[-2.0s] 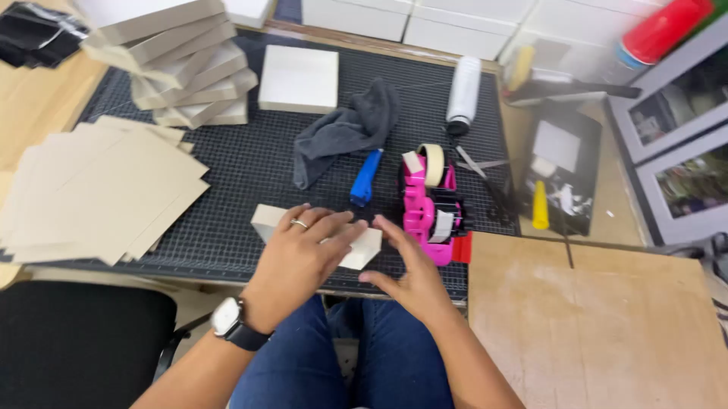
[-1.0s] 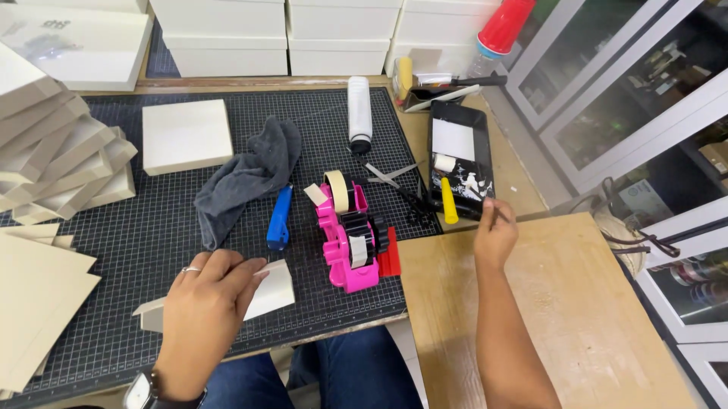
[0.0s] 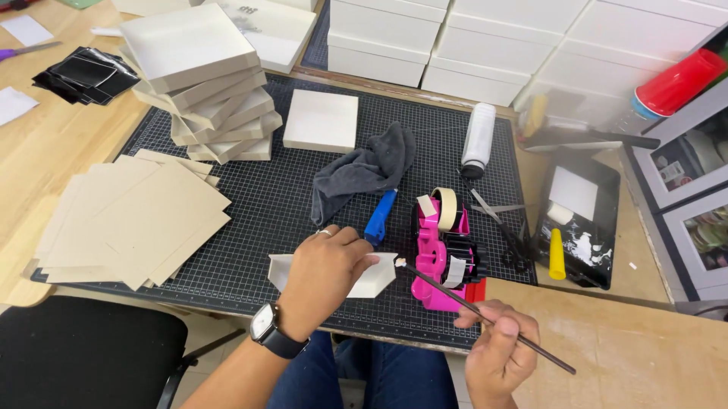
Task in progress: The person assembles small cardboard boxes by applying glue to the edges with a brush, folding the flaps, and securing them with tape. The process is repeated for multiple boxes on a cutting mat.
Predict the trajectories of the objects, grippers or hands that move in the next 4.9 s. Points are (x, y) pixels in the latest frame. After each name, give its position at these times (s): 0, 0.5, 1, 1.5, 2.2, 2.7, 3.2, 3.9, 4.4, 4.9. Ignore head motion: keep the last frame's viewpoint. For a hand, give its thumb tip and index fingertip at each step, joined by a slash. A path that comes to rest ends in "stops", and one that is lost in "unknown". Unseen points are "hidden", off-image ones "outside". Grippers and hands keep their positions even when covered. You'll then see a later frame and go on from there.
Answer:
small cream cardboard box: (336, 275) (333, 275) (334, 274) (334, 274) (333, 273) (331, 272) (331, 253) (337, 262) (340, 265) (340, 267)
long thin glue brush: (487, 317) (482, 312) (490, 319) (495, 325) (625, 319) (584, 281) (584, 281) (631, 295) (439, 375) (431, 385)
left hand: (376, 259)/(366, 257) (373, 259)/(365, 256) (375, 259)/(365, 258) (376, 261)/(364, 259) (364, 264)/(364, 259) (371, 260)/(364, 259) (330, 239)/(343, 216) (328, 222)/(332, 195) (337, 218)/(339, 198) (337, 219)/(341, 197)
right hand: (507, 321)/(490, 314) (501, 315)/(482, 305) (512, 322)/(491, 315) (519, 323)/(496, 321) (636, 319)/(624, 307) (660, 348)/(663, 333) (641, 335)/(661, 306) (638, 302)/(637, 303) (478, 408)/(458, 381) outside/(439, 390)

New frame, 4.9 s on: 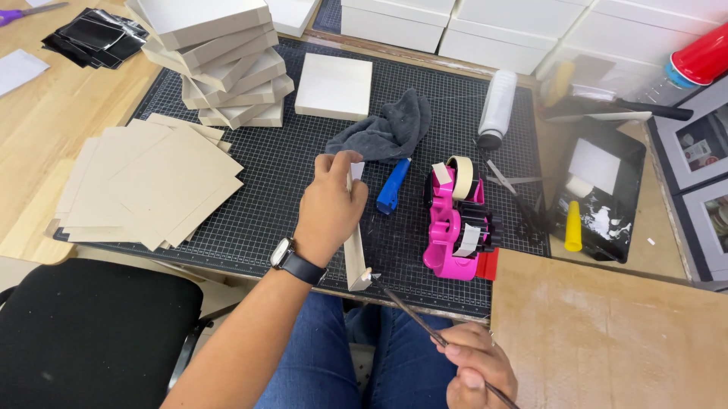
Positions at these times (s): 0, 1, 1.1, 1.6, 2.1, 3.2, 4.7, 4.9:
small cream cardboard box: (356, 233) (357, 233) (356, 233) (357, 233) (358, 232) (357, 231) (352, 226) (332, 226)
long thin glue brush: (448, 345) (445, 349) (453, 341) (463, 342) (490, 345) (601, 252) stops
left hand: (354, 184)/(358, 162) (357, 183)/(360, 162) (357, 183)/(359, 162) (358, 183)/(360, 162) (359, 184)/(362, 161) (357, 184)/(360, 160) (346, 186)/(334, 143) (320, 190)/(311, 137)
right hand: (475, 370)/(454, 351) (474, 379)/(454, 353) (482, 371)/(463, 349) (493, 373)/(474, 349) (514, 379)/(495, 355) (375, 288)/(378, 252) (374, 149)/(398, 111) (383, 136)/(398, 119)

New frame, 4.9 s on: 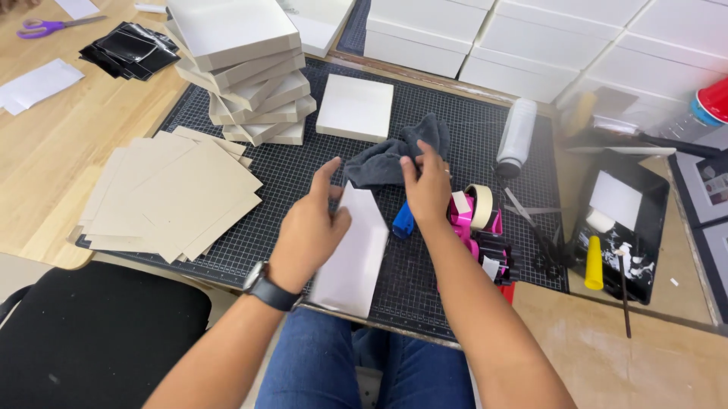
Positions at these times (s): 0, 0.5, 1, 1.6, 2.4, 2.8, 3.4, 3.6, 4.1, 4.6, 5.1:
small cream cardboard box: (350, 250) (303, 242) (336, 245) (350, 248) (361, 255) stops
left hand: (341, 213)/(335, 160) (329, 228)/(357, 223) (374, 236)/(397, 236) (400, 261)/(409, 253) (405, 291)/(420, 270) (405, 292)/(418, 269) (399, 292)/(419, 267) (401, 295)/(417, 267) (407, 293)/(416, 268) stops
right hand: (403, 159)/(419, 143) (383, 179)/(394, 180) (394, 280)/(405, 241) (399, 276)/(407, 253) (403, 295)/(414, 274) (404, 296)/(415, 274) (405, 295)/(415, 272) (404, 296)/(416, 271) (406, 294)/(415, 272) (421, 299)/(447, 268) (491, 265)/(498, 265)

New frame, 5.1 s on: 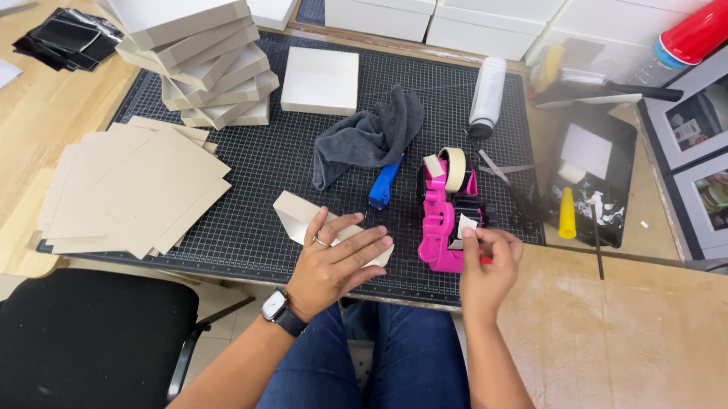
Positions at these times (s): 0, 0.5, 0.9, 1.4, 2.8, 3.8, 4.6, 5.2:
short piece of masking tape: (466, 226) (393, 251) (389, 256) (386, 260) (381, 257) (380, 258) hidden hidden
left hand: (387, 269)/(391, 240) (386, 268)/(383, 226) (384, 268)/(386, 233) (384, 271)/(390, 241) (382, 270)/(387, 243) (379, 267)/(386, 242) (364, 248)/(382, 225) (337, 187)/(317, 135)
right hand: (468, 230)/(475, 229) (404, 252)/(411, 208) (397, 251)/(405, 205) (394, 255)/(400, 209) (383, 258)/(387, 234) (383, 253)/(383, 245) (377, 274)/(392, 239) (316, 287)/(318, 264)

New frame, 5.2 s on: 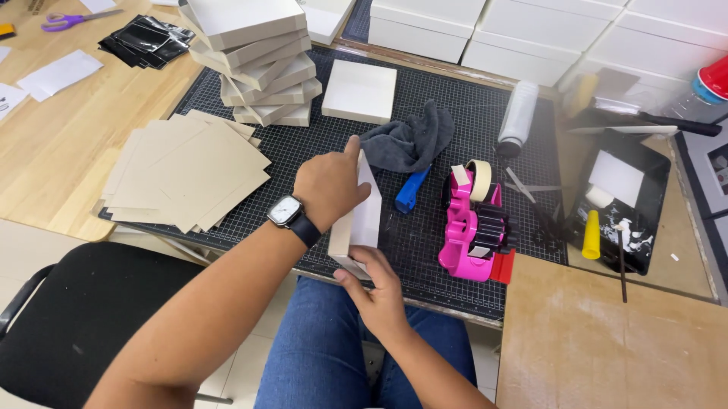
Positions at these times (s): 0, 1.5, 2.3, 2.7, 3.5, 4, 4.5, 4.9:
small cream cardboard box: (356, 216) (387, 210) (390, 210) (390, 208) stops
left hand: (367, 185)/(354, 136) (401, 264)/(416, 241) (409, 264)/(422, 242) (411, 268)/(427, 239) (412, 260)/(430, 234) stops
right hand: (340, 271)/(343, 251) (405, 256)/(398, 256) (410, 256)/(404, 257) (409, 256)/(405, 255) (411, 260)/(418, 251) (416, 258)/(419, 249) (526, 214)/(510, 214) (502, 213)/(499, 219)

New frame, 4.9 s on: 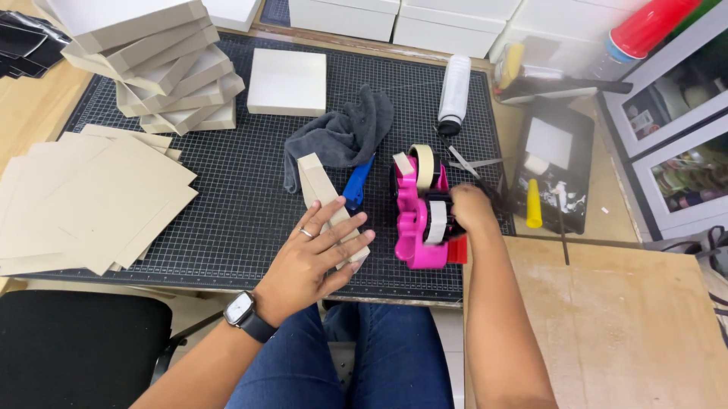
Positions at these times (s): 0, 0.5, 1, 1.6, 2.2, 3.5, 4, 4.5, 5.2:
short piece of masking tape: (437, 220) (437, 220) (396, 249) (367, 258) (365, 260) (361, 256) (358, 250) hidden hidden
red plastic scraper: (457, 249) (457, 249) (457, 249) (457, 249) (457, 249) (457, 249) (457, 249) (457, 249) (465, 235)
left hand: (359, 262)/(375, 236) (360, 262)/(376, 237) (359, 263)/(373, 236) (358, 261)/(372, 228) (355, 265)/(372, 242) (352, 274)/(372, 236) (361, 290)/(368, 222) (368, 251)/(368, 206) (350, 281)/(368, 243)
right hand: (452, 192)/(449, 198) (450, 205)/(460, 217) (394, 248)/(394, 237) (371, 254)/(389, 231) (364, 263)/(380, 236) (347, 276)/(360, 268) (359, 260)/(362, 261) (365, 285)/(373, 261) (467, 228)/(474, 225)

